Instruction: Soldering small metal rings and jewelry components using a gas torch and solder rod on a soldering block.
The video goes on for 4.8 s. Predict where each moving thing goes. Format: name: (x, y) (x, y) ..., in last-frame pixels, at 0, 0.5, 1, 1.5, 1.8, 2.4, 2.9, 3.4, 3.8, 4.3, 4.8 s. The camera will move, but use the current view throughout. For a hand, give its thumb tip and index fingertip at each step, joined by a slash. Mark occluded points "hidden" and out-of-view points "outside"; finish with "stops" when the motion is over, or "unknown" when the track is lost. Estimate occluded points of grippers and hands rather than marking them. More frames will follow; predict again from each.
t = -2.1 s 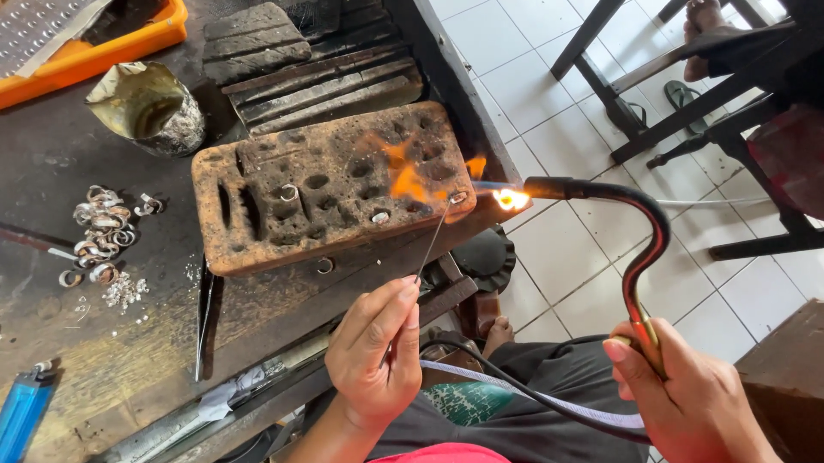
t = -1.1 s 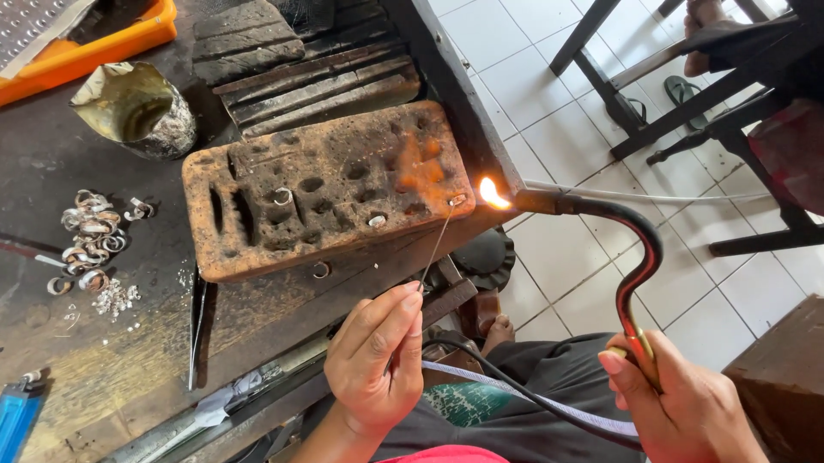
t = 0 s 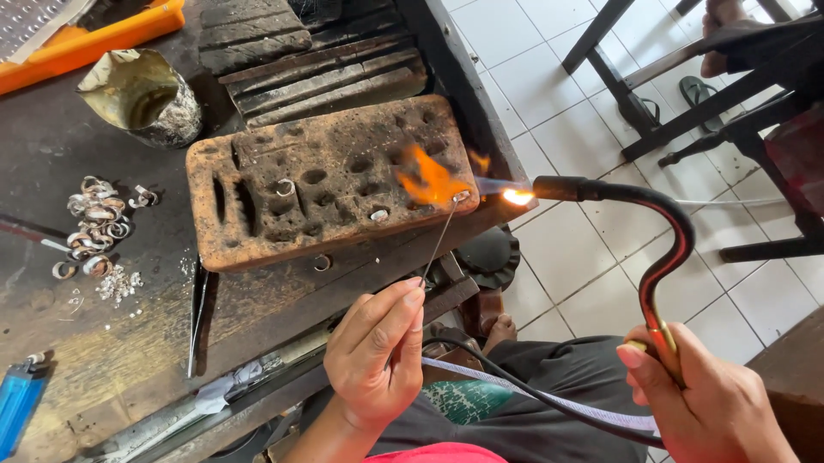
gas torch with curved neck: (682, 224) (672, 224) (668, 220) (678, 225) (689, 223) (676, 233) (671, 234) (664, 239) (678, 230) (671, 240) (664, 242)
right hand: (636, 341)/(639, 354) (630, 356)/(636, 373) (634, 356)/(640, 372) (632, 359)/(637, 372) (636, 353)/(640, 367) (629, 357)/(631, 368) (628, 359)/(626, 365) (635, 367)/(636, 368) (632, 357)/(633, 355) (628, 363)/(630, 368) (625, 363)/(629, 371)

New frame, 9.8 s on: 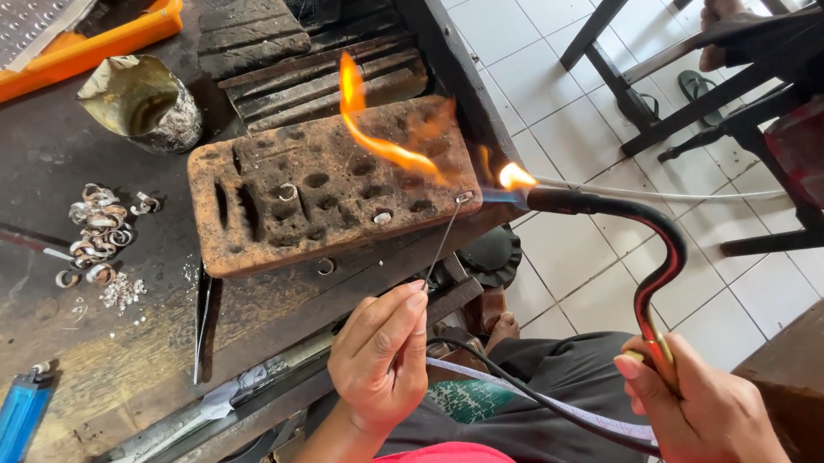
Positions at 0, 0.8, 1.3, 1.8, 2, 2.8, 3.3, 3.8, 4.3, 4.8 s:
gas torch with curved neck: (673, 234) (708, 229) (674, 236) (719, 230) (666, 242) (666, 242) (675, 241) (721, 232) (672, 246) (680, 234)
right hand: (631, 361)/(631, 368) (643, 362)/(644, 368) (636, 360)/(638, 368) (645, 364)/(647, 368) (629, 368)/(630, 365) (628, 364)/(630, 369) (632, 368)/(634, 368) (643, 363)/(650, 374) (627, 366)/(631, 364) (628, 359)/(631, 366)

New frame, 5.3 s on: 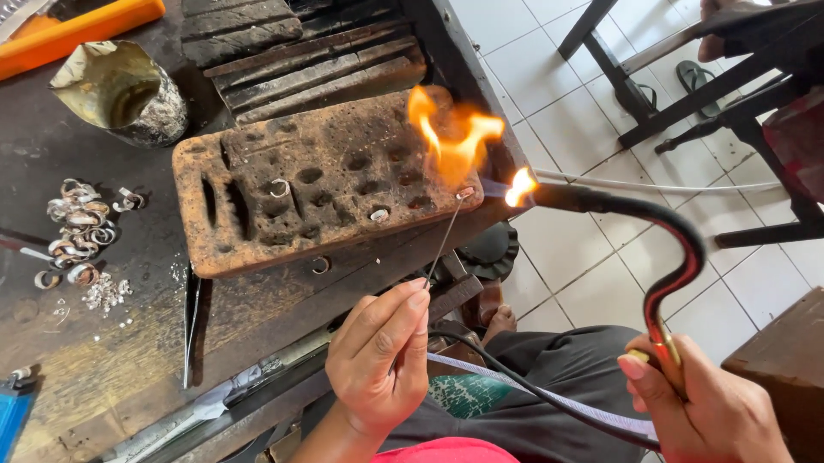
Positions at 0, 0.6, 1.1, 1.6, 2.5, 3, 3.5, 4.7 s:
gas torch with curved neck: (691, 239) (670, 240) (672, 241) (679, 241) (679, 242) (677, 241) (679, 241) (736, 235)
right hand: (633, 365)/(635, 360) (624, 361)/(630, 365) (625, 363)/(630, 364) (627, 362)/(629, 362) (624, 361)/(628, 360) (624, 360)/(626, 359) (624, 363)/(627, 365) (641, 359)/(648, 372)

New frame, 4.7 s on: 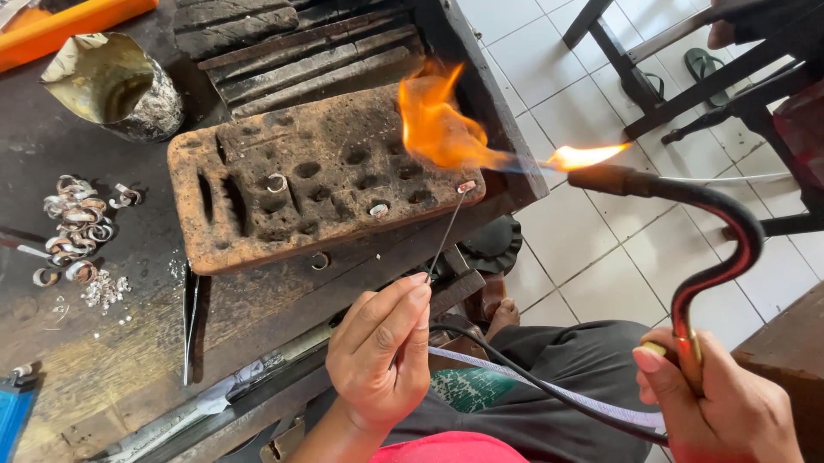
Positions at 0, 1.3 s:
gas torch with curved neck: (747, 228) (688, 237)
right hand: (646, 355)/(653, 368) (630, 360)/(630, 359)

